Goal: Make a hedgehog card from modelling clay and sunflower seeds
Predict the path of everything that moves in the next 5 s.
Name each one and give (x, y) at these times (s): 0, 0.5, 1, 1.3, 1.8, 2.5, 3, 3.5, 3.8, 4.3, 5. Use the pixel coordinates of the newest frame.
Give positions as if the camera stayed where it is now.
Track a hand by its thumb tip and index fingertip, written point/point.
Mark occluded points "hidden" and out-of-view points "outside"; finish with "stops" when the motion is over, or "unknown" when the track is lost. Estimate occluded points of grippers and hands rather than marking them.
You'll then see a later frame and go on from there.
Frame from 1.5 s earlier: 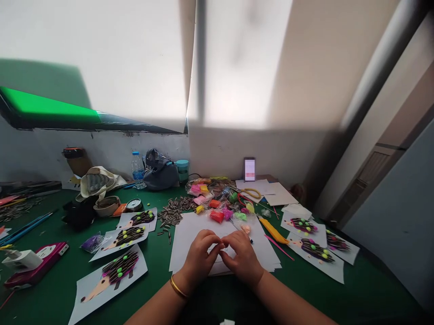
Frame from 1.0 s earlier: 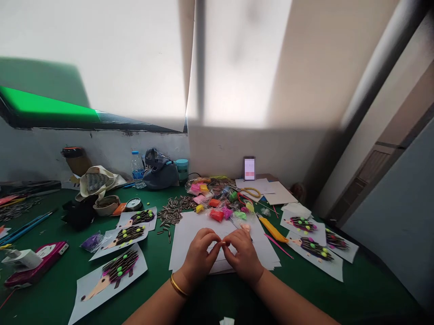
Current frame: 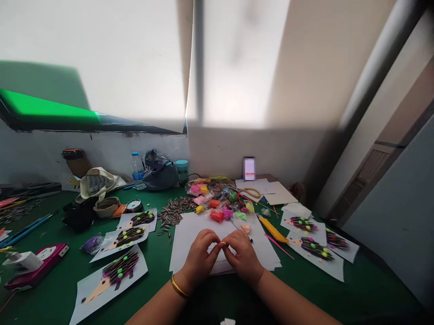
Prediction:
left hand: (222, 243)/(220, 246) (222, 244)/(220, 248) (223, 244)/(221, 248) (222, 245)/(224, 246) (223, 244)/(222, 239) (223, 246)/(222, 242) (222, 243)/(222, 245) (221, 243)/(221, 234) (221, 242)/(220, 229) (223, 243)/(221, 231) (224, 242)/(227, 246)
right hand: (224, 245)/(220, 246) (225, 246)/(222, 249) (225, 245)/(224, 249) (226, 244)/(224, 248) (226, 244)/(224, 247) (226, 243)/(226, 247) (225, 244)/(225, 247) (227, 244)/(224, 238) (221, 250)/(218, 236) (221, 248)/(218, 240) (221, 247)/(218, 240)

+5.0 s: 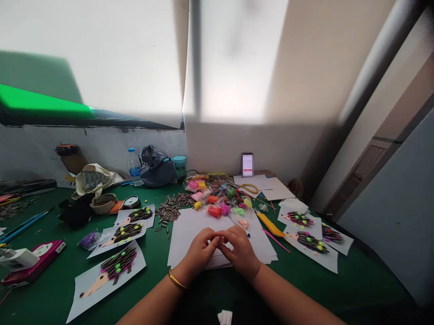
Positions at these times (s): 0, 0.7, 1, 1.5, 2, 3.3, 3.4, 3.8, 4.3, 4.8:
left hand: (221, 237)/(224, 241) (222, 237)/(221, 244) (222, 238)/(220, 244) (220, 235)/(218, 243) (221, 240)/(221, 236) (220, 236)/(219, 236) (220, 236)/(218, 227) (222, 240)/(218, 223) (222, 239)/(218, 227) (220, 236)/(218, 227)
right hand: (219, 242)/(215, 235) (219, 242)/(217, 238) (218, 243)/(217, 235) (219, 244)/(219, 237) (222, 239)/(224, 244) (224, 238)/(220, 233) (220, 242)/(218, 228) (218, 244)/(214, 237) stops

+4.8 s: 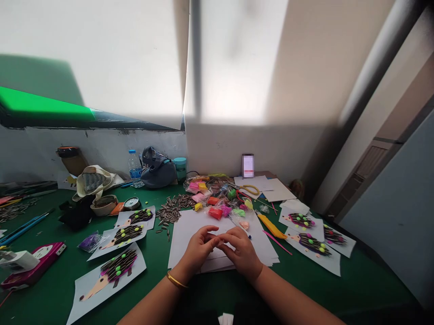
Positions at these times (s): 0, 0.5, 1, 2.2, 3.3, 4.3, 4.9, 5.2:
small piece of peach clay: (217, 238) (216, 237) (207, 227) (213, 228) (220, 240) (218, 250) stops
left hand: (222, 238)/(219, 229) (220, 237)/(220, 234) (208, 225)/(209, 225) (214, 229)/(211, 231) (210, 249)/(213, 244) (211, 269)/(218, 255) stops
right hand: (219, 244)/(216, 238) (219, 244)/(217, 239) (232, 230)/(227, 224) (213, 229)/(214, 234) (221, 241)/(220, 242) (220, 245)/(218, 248) (229, 253)/(217, 248) (230, 249)/(218, 241)

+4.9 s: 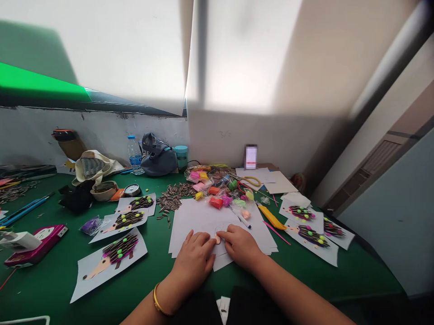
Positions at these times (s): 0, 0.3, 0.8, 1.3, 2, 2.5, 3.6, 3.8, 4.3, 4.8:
left hand: (210, 255)/(218, 242) (209, 255)/(219, 241) (210, 254)/(219, 240) (210, 255)/(219, 242) (213, 242)/(219, 235) (214, 242)/(219, 237) (209, 240)/(213, 232) (209, 240)/(213, 232) (210, 241)/(214, 235) (213, 241)/(218, 236)

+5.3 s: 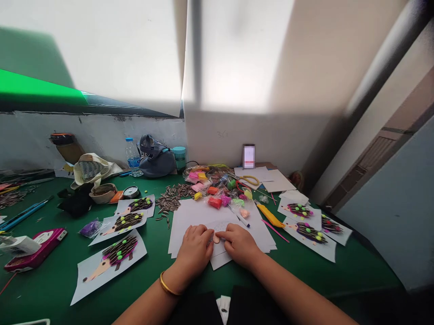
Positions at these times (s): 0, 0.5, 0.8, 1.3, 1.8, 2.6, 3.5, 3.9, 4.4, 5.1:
right hand: (228, 240)/(216, 238) (228, 239)/(216, 236) (229, 240)/(216, 238) (228, 240)/(215, 235) (227, 243)/(215, 238) (226, 244)/(213, 241) (229, 238)/(216, 235) (228, 240)/(215, 235) (230, 236)/(218, 225) (229, 237)/(217, 228)

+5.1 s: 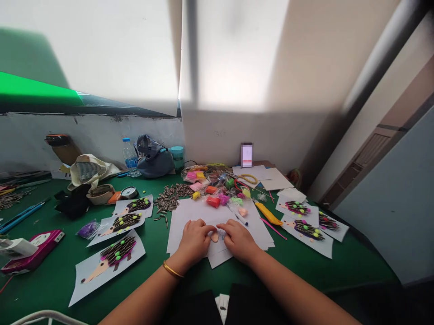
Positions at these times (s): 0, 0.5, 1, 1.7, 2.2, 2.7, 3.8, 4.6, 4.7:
pink sculpting tool: (274, 228) (274, 228) (274, 228) (274, 228) (274, 228) (274, 228) (274, 228) (248, 228) (236, 232)
left hand: (206, 234)/(216, 230) (205, 234)/(214, 231) (203, 238)/(214, 233) (203, 240)/(215, 234) (205, 237)/(213, 234) (205, 239)/(214, 239) (214, 247)/(215, 228) (212, 256)/(218, 247) (213, 256)/(218, 247)
right hand: (228, 235)/(216, 227) (228, 236)/(216, 231) (228, 237)/(214, 229) (227, 238)/(214, 234) (227, 238)/(214, 234) (227, 240)/(215, 239) (246, 227)/(242, 225) (248, 226)/(245, 231) (238, 230)/(233, 234)

